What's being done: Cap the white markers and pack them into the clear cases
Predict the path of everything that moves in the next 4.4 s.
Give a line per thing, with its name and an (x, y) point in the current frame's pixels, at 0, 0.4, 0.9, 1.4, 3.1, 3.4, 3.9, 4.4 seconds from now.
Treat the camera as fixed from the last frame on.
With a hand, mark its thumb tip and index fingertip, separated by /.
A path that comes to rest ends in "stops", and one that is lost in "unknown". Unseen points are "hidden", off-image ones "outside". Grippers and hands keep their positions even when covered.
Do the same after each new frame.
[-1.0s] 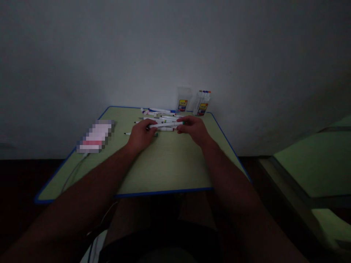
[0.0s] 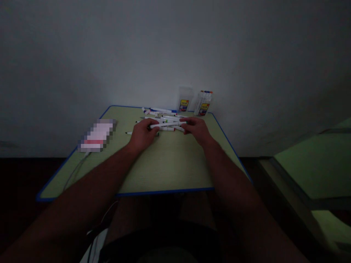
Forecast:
right hand: (180, 125)/(179, 121) (182, 122)/(184, 121) (182, 121)/(185, 122) (184, 120)/(186, 120) (184, 126)/(185, 125) (184, 123)/(187, 123) (184, 124)/(187, 123) (183, 126)/(187, 125)

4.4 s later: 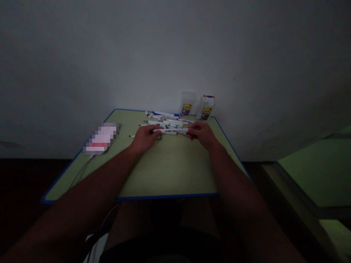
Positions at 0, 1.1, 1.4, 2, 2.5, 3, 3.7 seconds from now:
white marker with dark green ends: (171, 131) (171, 131) (171, 131) (170, 129) (173, 128) (174, 127) (197, 112)
right hand: (186, 130)/(190, 129) (187, 130)/(190, 130) (187, 130)/(190, 131) (186, 129)/(189, 129) (188, 125)/(190, 125) (189, 125)/(189, 124) (212, 108)/(214, 109)

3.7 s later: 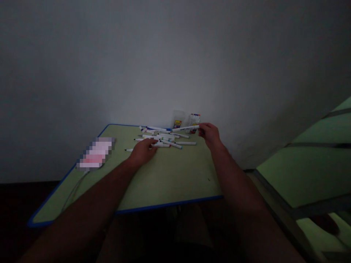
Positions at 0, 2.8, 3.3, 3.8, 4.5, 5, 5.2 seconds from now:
left hand: (156, 147)/(158, 141) (157, 148)/(159, 144) (157, 148)/(159, 144) (156, 148)/(159, 144) (141, 137)/(143, 134) (125, 136)/(129, 127) (125, 136)/(129, 128)

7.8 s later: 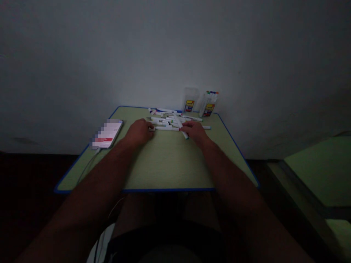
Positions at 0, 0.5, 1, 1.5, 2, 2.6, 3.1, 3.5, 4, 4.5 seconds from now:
white marker cap with teal tip: (151, 129) (151, 129) (153, 128) (156, 126) (155, 124) (157, 126) stops
left hand: (152, 133)/(154, 129) (152, 133)/(154, 129) (150, 134)/(154, 131) (157, 129)/(158, 127) (155, 122)/(158, 120) (157, 125)/(159, 122) (158, 127)/(159, 124) (157, 126)/(156, 123) (157, 125)/(156, 124) (159, 126)/(159, 126)

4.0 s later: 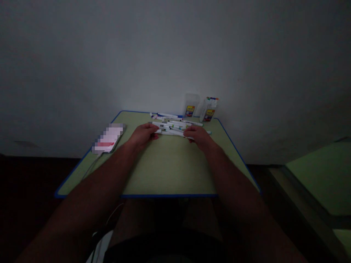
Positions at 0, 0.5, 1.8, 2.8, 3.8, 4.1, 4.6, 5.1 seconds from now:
white marker with teal ends: (178, 134) (178, 135) (174, 136) (175, 130) (173, 128) (172, 130) stops
left hand: (159, 129)/(157, 128) (160, 130)/(160, 130) (164, 134)/(162, 134) (162, 131)/(162, 131) (164, 131)/(164, 126) (163, 132)/(164, 129) stops
right hand: (183, 134)/(185, 134) (182, 135)/(185, 134) (180, 135)/(182, 136) (181, 131)/(181, 126) (185, 128)/(185, 128) stops

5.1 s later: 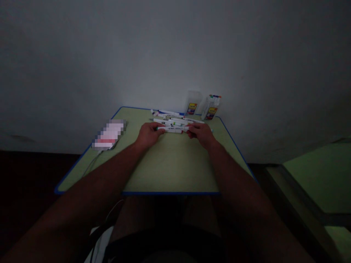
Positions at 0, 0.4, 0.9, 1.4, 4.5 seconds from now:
left hand: (164, 130)/(166, 128) (164, 130)/(165, 127) (164, 128)/(164, 125) (167, 132)/(168, 128) (171, 143)/(174, 142)
right hand: (186, 127)/(186, 127) (185, 127)/(185, 127) (187, 124)/(188, 123) (191, 120)/(193, 122) unknown

